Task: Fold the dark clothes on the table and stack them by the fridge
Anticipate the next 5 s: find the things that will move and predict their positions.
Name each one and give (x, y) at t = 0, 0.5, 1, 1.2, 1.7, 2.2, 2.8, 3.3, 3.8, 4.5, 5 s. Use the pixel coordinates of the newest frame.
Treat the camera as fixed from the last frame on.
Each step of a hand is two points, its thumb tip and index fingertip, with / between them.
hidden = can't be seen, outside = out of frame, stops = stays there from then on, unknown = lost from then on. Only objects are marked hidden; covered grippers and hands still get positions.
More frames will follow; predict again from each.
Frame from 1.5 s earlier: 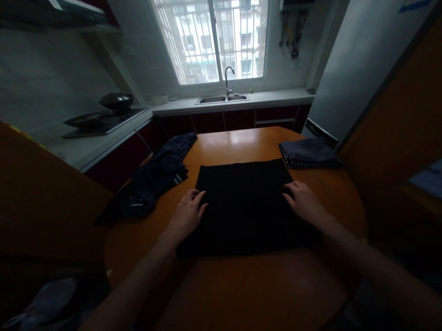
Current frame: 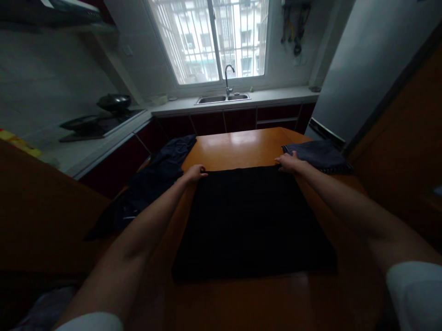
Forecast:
black garment: (249, 219) (247, 213) (250, 235) (250, 238) (252, 237) (252, 237) (252, 237) (246, 230) (247, 239) (234, 240) (218, 241)
left hand: (210, 176)/(206, 172) (198, 164)/(197, 162) (176, 261)/(183, 259) (183, 258)/(188, 255) (246, 227)/(246, 208) (205, 231)/(201, 213) (256, 285)/(269, 262) (249, 276)/(260, 266) (242, 256)/(248, 236) (227, 233)/(227, 213) (196, 237)/(195, 216)
right hand: (280, 169)/(275, 163) (285, 156)/(283, 154) (328, 246)/(317, 249) (313, 247)/(310, 249) (260, 217)/(263, 200) (302, 208)/(305, 195) (275, 220)/(273, 206) (310, 211)/(310, 208) (289, 220)/(281, 200) (249, 199)/(244, 193) (226, 204)/(226, 204)

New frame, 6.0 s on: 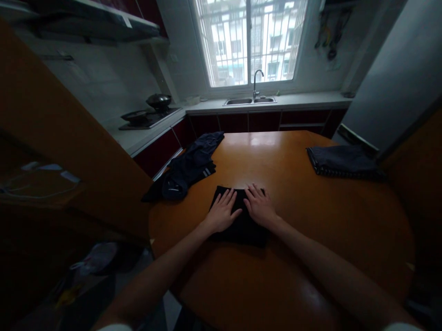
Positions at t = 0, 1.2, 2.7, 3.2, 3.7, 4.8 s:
black garment: (240, 219) (253, 209) (343, 151) (352, 150) (340, 152) (345, 156)
left hand: (242, 210)/(238, 193) (220, 198)/(220, 189) unknown
right hand: (246, 197)/(244, 188) (271, 192)/(268, 193) (359, 143)/(363, 143) (316, 157)/(312, 151) (352, 143)/(356, 142) (272, 186)/(271, 180)

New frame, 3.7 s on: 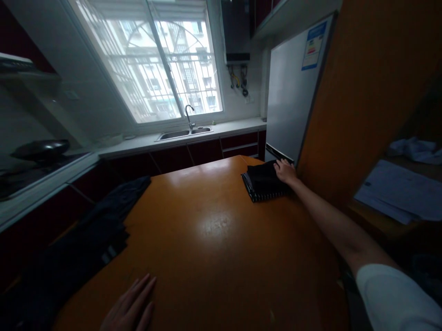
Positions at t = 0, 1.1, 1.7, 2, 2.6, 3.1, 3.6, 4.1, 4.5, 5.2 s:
navy button-up shirt: (93, 230) (93, 230) (87, 240) (113, 243) (205, 271) (202, 271) (190, 277) (199, 274) (202, 272) (210, 253)
right hand: (273, 166)/(275, 162) (213, 240)/(213, 228) (215, 239)/(213, 230) (216, 232)/(214, 225) (211, 244)/(206, 231) (214, 249)/(213, 239) (214, 241)/(212, 240) (272, 253)/(280, 255) (198, 222)/(206, 221) (223, 170)/(224, 169)

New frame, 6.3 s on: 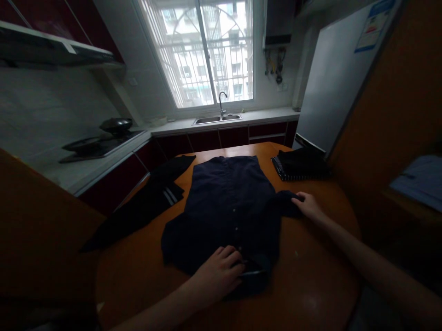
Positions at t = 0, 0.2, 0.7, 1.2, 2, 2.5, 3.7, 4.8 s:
navy button-up shirt: (231, 210) (232, 211) (237, 210) (239, 225) (239, 225) (239, 225) (237, 219) (236, 219)
left hand: (240, 284)/(246, 269) (247, 290)/(250, 274) (237, 295)/(243, 294) (216, 208)/(214, 198) (228, 172)/(225, 167) (230, 166)/(226, 162) (163, 258)/(161, 260) (199, 226)/(197, 213)
right hand: (293, 198)/(294, 199) (295, 186)/(295, 189) (310, 189)/(310, 189) (260, 198)/(260, 188) (244, 167)/(246, 161) (239, 163)/(242, 159) (305, 213)/(306, 214) (270, 212)/(267, 201)

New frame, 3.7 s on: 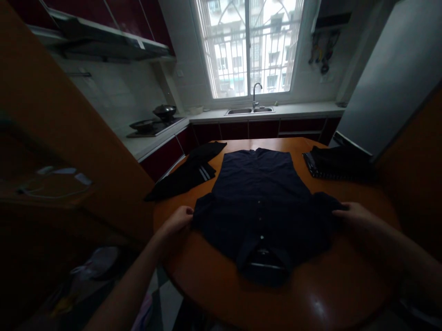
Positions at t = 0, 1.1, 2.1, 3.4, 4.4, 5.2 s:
navy button-up shirt: (260, 202) (260, 202) (261, 198) (261, 200) (255, 194) (256, 194)
left hand: (198, 217)/(196, 218) (227, 200)/(226, 190) (244, 226)/(245, 216) (216, 244)/(226, 243) (227, 186)/(225, 190) (232, 197)/(231, 186)
right hand: (333, 210)/(334, 211) (294, 202)/(292, 191) (282, 230)/(280, 220) (325, 251)/(312, 250) (286, 183)/(288, 187) (285, 195)/(287, 185)

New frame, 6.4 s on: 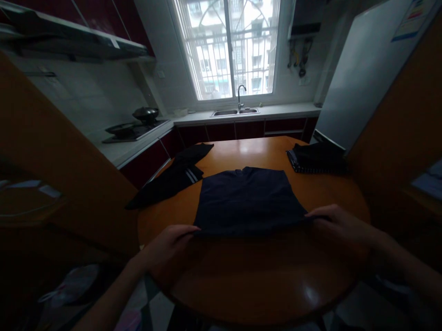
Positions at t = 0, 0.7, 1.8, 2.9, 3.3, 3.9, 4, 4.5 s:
navy button-up shirt: (247, 202) (247, 201) (248, 197) (251, 197) (250, 194) (227, 196) (222, 197) (217, 199)
left hand: (191, 234)/(200, 231) (207, 183)/(206, 185) (222, 186)/(222, 178) (251, 204)/(253, 193) (250, 198)/(251, 188) (217, 187)/(218, 175) (216, 185)/(221, 176) (201, 191)/(204, 180)
right hand: (315, 221)/(306, 220) (281, 174)/(284, 175) (273, 183)/(276, 175) (286, 188)/(291, 191) (278, 174)/(278, 173) (211, 200)/(208, 199) (220, 193)/(217, 183) (244, 209)/(229, 192)

